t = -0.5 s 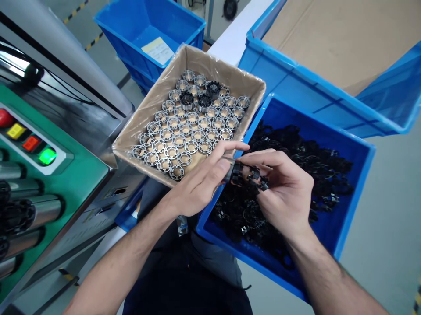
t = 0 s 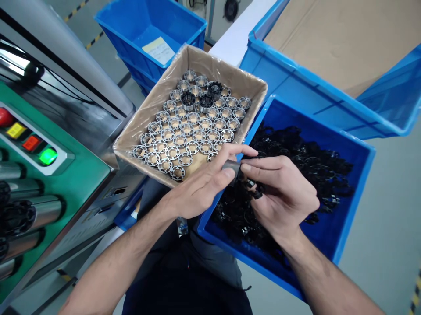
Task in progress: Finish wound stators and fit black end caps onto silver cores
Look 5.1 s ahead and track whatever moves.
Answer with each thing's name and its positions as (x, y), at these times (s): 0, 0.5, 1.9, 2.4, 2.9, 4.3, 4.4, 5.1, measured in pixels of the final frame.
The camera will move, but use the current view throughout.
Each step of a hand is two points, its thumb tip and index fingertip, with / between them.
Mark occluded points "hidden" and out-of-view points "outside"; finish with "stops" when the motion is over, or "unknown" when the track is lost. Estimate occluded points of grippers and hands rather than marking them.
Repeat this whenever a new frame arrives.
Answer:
silver stator core: (231, 170) (204, 155) hidden (196, 124) stops
silver stator core: hidden hidden hidden hidden (208, 133) (229, 167) stops
silver stator core: hidden hidden hidden hidden (211, 152) (220, 187) stops
black plastic end caps: (254, 188) (262, 181) (250, 170) (245, 166) (265, 175) (244, 173) (245, 173) (248, 176)
left hand: (242, 169)/(256, 154) (229, 134)/(229, 148) (211, 146)/(211, 124) (176, 166)/(183, 163) (213, 141)/(217, 133) (237, 146)/(247, 146) (237, 145)/(247, 147) (232, 149)/(247, 146)
right hand: (238, 172)/(236, 173) (239, 170)/(263, 167) (242, 177)/(240, 161) (238, 176)/(236, 163) (252, 170)/(252, 163) (228, 166)/(241, 164) (232, 166)/(241, 163) (234, 166)/(236, 161)

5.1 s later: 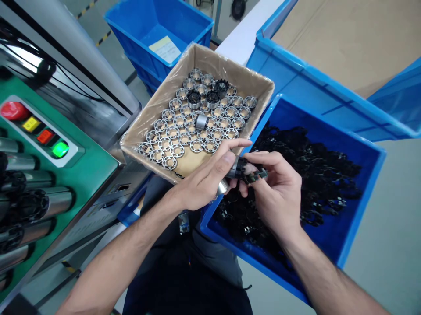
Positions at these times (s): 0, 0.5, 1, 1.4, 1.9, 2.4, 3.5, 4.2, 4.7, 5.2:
silver stator core: (233, 166) (204, 148) (227, 157) (233, 163) (222, 121) (221, 108) stops
silver stator core: (223, 186) hidden hidden hidden hidden (210, 147) (231, 162) (233, 168) (211, 150) (232, 160)
black plastic end caps: (253, 174) (266, 175) (255, 180) (261, 189) (270, 176) (251, 172) (258, 187) (255, 186) (250, 161) (242, 161)
left hand: (239, 146)/(252, 145) (235, 127)/(227, 153) (233, 135)/(237, 156) (239, 146)/(253, 149) (264, 111)/(225, 65) (216, 131)/(214, 133) (234, 148)/(244, 156) (242, 157)/(252, 152) (236, 135)/(234, 131) (236, 143)/(241, 157)
right hand: (239, 163)/(241, 159) (237, 171)/(259, 157) (225, 180)/(245, 152) (226, 183)/(243, 157) (252, 174)/(251, 161) (251, 176)/(241, 166) (229, 178)/(244, 154) (226, 180)/(237, 158) (244, 176)/(252, 158) (232, 176)/(247, 154)

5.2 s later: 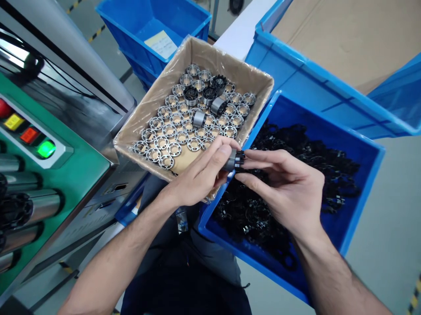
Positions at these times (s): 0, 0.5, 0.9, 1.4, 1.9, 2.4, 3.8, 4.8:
silver stator core: (230, 159) (232, 163) (225, 131) (228, 134) stops
silver stator core: hidden hidden hidden hidden (216, 136) (214, 153) (227, 169) (226, 160)
black plastic end caps: hidden hidden hidden (265, 153) (274, 146) (263, 149) (257, 167) (242, 165)
left hand: (234, 141)/(239, 156) (242, 145)/(248, 154) (248, 134)/(237, 124) (159, 156)/(171, 152) (210, 155)/(207, 147) (248, 154)/(233, 139) (230, 150)/(239, 154) (230, 141)/(236, 151)
right hand: (231, 176)/(245, 153) (226, 177)/(241, 167) (264, 144)/(268, 134) (260, 157)/(257, 145) (271, 153)/(266, 149) (247, 158)/(251, 148) (220, 185)/(233, 170) (227, 177)/(252, 181)

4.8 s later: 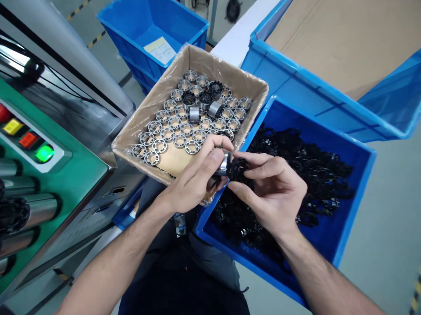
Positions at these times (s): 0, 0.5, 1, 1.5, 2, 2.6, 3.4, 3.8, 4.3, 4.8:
silver stator core: (223, 164) (227, 166) (232, 119) (236, 121) stops
silver stator core: hidden hidden hidden (209, 152) (213, 154) (215, 162) (222, 165) (224, 171) (222, 170) (207, 154)
black plastic end caps: hidden hidden hidden (265, 164) (282, 170) (256, 158) (239, 173) (232, 175) (231, 175) (231, 164)
left hand: (226, 145)/(232, 155) (232, 150)/(238, 157) (251, 129)/(242, 105) (215, 147)/(216, 142) (216, 143)/(219, 144) (229, 137)/(223, 164) (228, 146)/(232, 160) (229, 146)/(247, 153) (238, 141)/(246, 166) (218, 119)/(221, 135)
right hand: (223, 181)/(248, 185) (220, 182)/(234, 161) (257, 149)/(261, 141) (257, 167)/(261, 156) (259, 172)/(267, 169) (241, 166)/(256, 151) (238, 167)/(236, 164) (237, 166)/(224, 164) (230, 167)/(227, 148) (238, 174)/(231, 172)

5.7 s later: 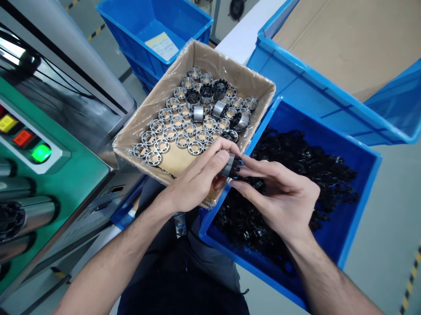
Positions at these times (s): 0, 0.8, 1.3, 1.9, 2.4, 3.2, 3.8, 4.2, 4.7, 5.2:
silver stator core: (228, 164) (237, 105) (228, 122) stops
silver stator core: hidden hidden hidden (218, 131) (227, 159) (231, 170) (234, 166) (222, 173) (228, 185) (234, 173)
silver stator core: hidden hidden hidden (221, 151) (221, 180) (224, 189) (224, 193) hidden hidden hidden
black plastic end caps: hidden (260, 159) (251, 155) (269, 159) (273, 169) (263, 179) (269, 183) (282, 182) (274, 179) (276, 175)
left hand: (233, 147)/(236, 160) (246, 121)/(249, 80) (152, 150)/(158, 151) (223, 148)/(216, 140) (244, 136)/(237, 150) (239, 151)/(251, 153) (252, 154)/(254, 161) (234, 140)/(236, 173) (260, 188)/(249, 195) (269, 189)/(253, 175)
right hand: (226, 181)/(237, 161) (250, 163)/(257, 147) (246, 163)/(250, 148) (254, 163)/(262, 159) (241, 173)/(260, 161) (226, 180)/(238, 160) (233, 177)/(246, 162) (241, 178)/(265, 177) (259, 175)/(256, 168) (266, 171)/(266, 155)

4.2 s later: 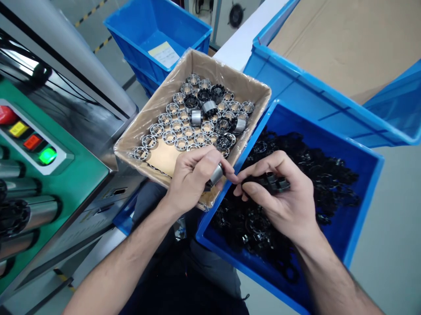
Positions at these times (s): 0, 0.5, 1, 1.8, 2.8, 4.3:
silver stator core: (214, 174) (221, 186) (228, 174) (222, 158) (228, 175) (217, 158)
silver stator core: hidden hidden hidden (210, 179) (216, 195) hidden
black plastic end caps: (271, 183) (264, 180) (266, 176) (259, 173) (253, 183) (262, 177)
left hand: (224, 142)/(229, 174) (252, 189)/(241, 195) (260, 190)/(246, 177) (235, 146)/(233, 153) (235, 155)/(244, 166) (213, 122)/(231, 163)
right hand: (232, 179)/(257, 178) (248, 175)/(249, 169) (255, 172)/(258, 157) (244, 169)/(241, 161) (238, 174)/(239, 173) (239, 173)/(246, 168)

